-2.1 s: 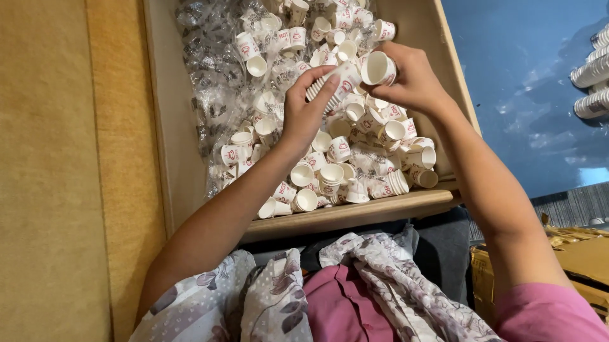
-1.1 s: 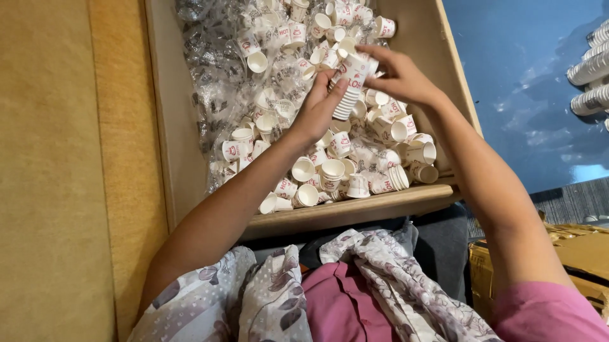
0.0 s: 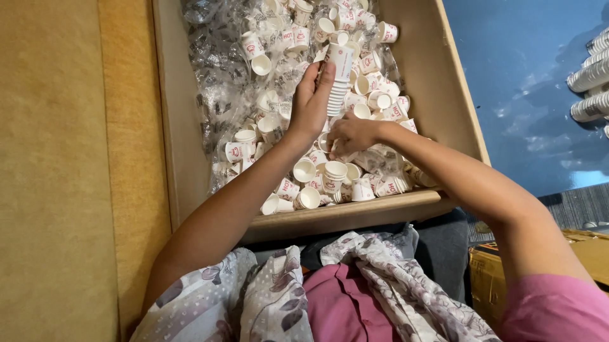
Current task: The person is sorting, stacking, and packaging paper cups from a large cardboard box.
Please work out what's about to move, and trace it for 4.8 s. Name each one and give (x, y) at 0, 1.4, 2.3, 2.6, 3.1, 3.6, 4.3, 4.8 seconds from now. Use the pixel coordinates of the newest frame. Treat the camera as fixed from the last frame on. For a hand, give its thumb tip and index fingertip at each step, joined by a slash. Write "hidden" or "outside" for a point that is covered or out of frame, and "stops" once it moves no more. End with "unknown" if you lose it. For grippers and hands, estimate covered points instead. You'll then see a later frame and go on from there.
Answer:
tall stack of paper cups: (336, 82) (354, 99) (342, 84) (343, 93) (341, 101) (352, 96) (344, 99) (342, 96)
white paper cup with red print: hidden (364, 63) (389, 33) (361, 58) (354, 80) hidden hidden hidden
white paper cup with red print: hidden (389, 74) (399, 67) (377, 78) (379, 85) (369, 84) (359, 76) hidden
left hand: (328, 64)/(339, 64) (356, 83)/(356, 83) (338, 69)/(337, 74) (340, 78)/(335, 75) (347, 85)/(340, 85) (362, 102)/(353, 82) (348, 93)/(333, 86) (346, 91)/(340, 83)
right hand: (333, 161)/(331, 154) (374, 72)/(360, 53) (392, 47)/(393, 16) (367, 73)/(368, 54) (362, 92)/(356, 72) (389, 61)/(352, 55) (385, 65)/(388, 66) (372, 104)/(372, 89)

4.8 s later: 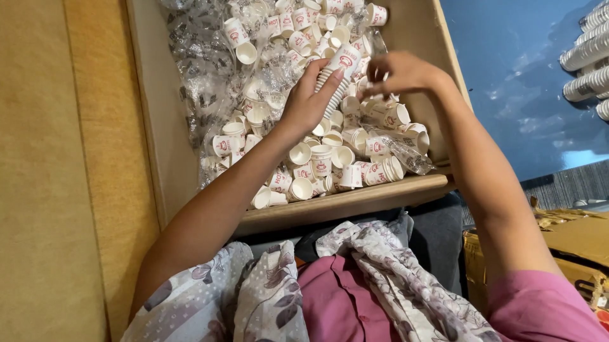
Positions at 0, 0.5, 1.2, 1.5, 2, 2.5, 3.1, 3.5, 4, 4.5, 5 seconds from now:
tall stack of paper cups: (336, 80) (344, 73) (344, 81) (346, 93) (342, 82) (344, 86) (348, 87) (348, 88) (345, 82) (343, 84) (338, 85)
short stack of paper cups: hidden hidden hidden hidden hidden (390, 37) (379, 44) (359, 67) hidden hidden hidden
left hand: (341, 74)/(334, 65) (337, 61)/(346, 51) (341, 71)/(347, 65) (345, 82)/(338, 76) (341, 75)/(337, 64) (343, 79)/(338, 66) (345, 90)/(342, 70) (347, 93)/(336, 56) (342, 90)/(339, 54) (341, 90)/(338, 55) (340, 87)/(332, 49)
right hand: (367, 88)/(368, 73) (354, 80)/(343, 67) (368, 59)/(359, 44) (369, 67)/(351, 63) (347, 119)/(340, 111) (403, 20)/(379, 28) (394, 18)/(359, 41) (364, 42)/(333, 56) (355, 120)/(354, 109) (393, 113)/(377, 101) (366, 47)/(346, 48)

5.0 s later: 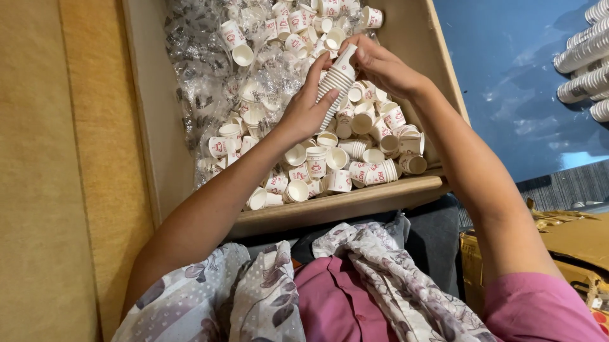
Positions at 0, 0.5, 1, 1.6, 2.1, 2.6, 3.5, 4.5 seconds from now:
tall stack of paper cups: (335, 87) (335, 79) (336, 84) (339, 83) (339, 82) (345, 77) (340, 66) (344, 66)
short stack of paper cups: hidden hidden hidden hidden (390, 29) (362, 48) hidden hidden
right hand: (362, 51)/(343, 51) (361, 124)/(357, 113) (384, 43)/(386, 41) (365, 125)/(359, 124) (394, 32)/(378, 20) (370, 47)/(351, 59) (363, 102)/(356, 103) (368, 133)/(362, 127)

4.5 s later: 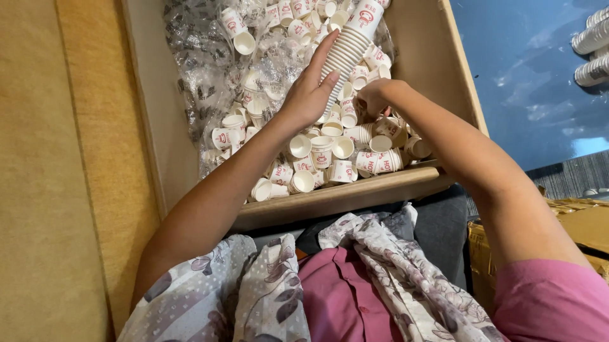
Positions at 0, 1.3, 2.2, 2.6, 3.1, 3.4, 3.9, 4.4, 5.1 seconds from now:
tall stack of paper cups: (348, 51) (347, 55) (354, 43) (446, 14) (533, 85) (542, 95) stops
clear plastic sleeve: hidden hidden hidden (310, 50) (292, 59) (317, 37) (444, 91) (447, 131) (583, 58)
left hand: (338, 71)/(336, 29) (336, 74)/(335, 32) (341, 71)/(330, 43) (320, 59)/(300, 27) (286, 107)/(283, 72) (297, 70)/(306, 61) (358, 117)/(385, 111) (482, 79)/(494, 86) (536, 64)/(552, 50)
right hand: (373, 122)/(368, 115) outside (339, 100)/(325, 28) (414, 50)/(429, 3) (477, 107)/(509, 90) (506, 118)/(555, 91) (504, 86)/(510, 74) (545, 103)/(534, 100) (584, 79)/(589, 70)

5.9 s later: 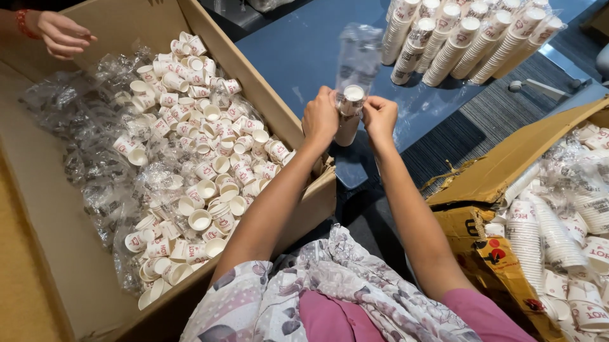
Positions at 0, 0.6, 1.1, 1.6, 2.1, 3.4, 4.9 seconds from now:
tall stack of paper cups: (349, 116) (349, 116) (379, 134) (377, 161) (392, 203) (349, 212) (354, 206)
clear plastic sleeve: (357, 68) (372, 102) (382, 132) (379, 166) (389, 210) (345, 220) (352, 214)
left hand: (330, 99)/(330, 94) (343, 128)/(341, 130) (355, 134)/(346, 143) (356, 140)/(344, 146) (366, 147)/(354, 153) (343, 140)/(347, 174) (349, 149)/(352, 152)
right hand: (363, 102)/(359, 103) (373, 130)/(374, 133) (376, 142)/(382, 137) (370, 152)/(358, 148) (381, 140)/(371, 155) (372, 138)/(367, 145) (360, 138)/(367, 131)

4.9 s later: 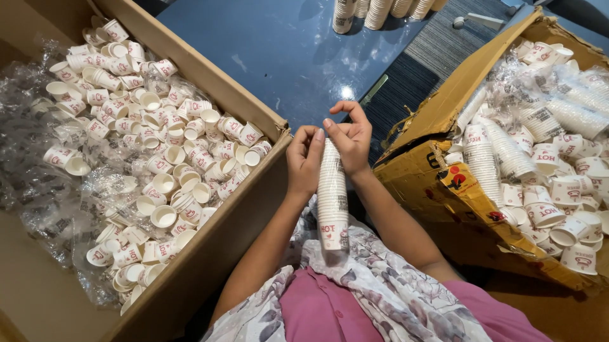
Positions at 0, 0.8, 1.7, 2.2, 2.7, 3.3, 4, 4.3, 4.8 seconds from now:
tall stack of paper cups: (332, 195) (330, 179) (414, 1) outside hidden hidden hidden hidden hidden
clear plastic sleeve: (333, 201) (331, 181) (414, 1) outside hidden hidden hidden hidden hidden
white paper cup with red print: hidden hidden hidden hidden hidden hidden hidden (196, 154) (178, 129)
left hand: (318, 134)/(322, 136) (292, 120)/(290, 120) (269, 118)/(283, 112) (273, 113)/(284, 107) (116, 160)/(128, 157) (216, 211)/(219, 200) (203, 222)/(210, 209) (210, 210)/(213, 204) (177, 165)/(132, 160)
right hand: (327, 121)/(333, 112) (299, 153)/(315, 135) (390, 33)/(410, 31) (372, 62)/(393, 48) (195, 100)/(189, 93) (132, 130)/(129, 127) (171, 177)/(183, 168) (204, 164)/(215, 157) (184, 142)/(170, 147)

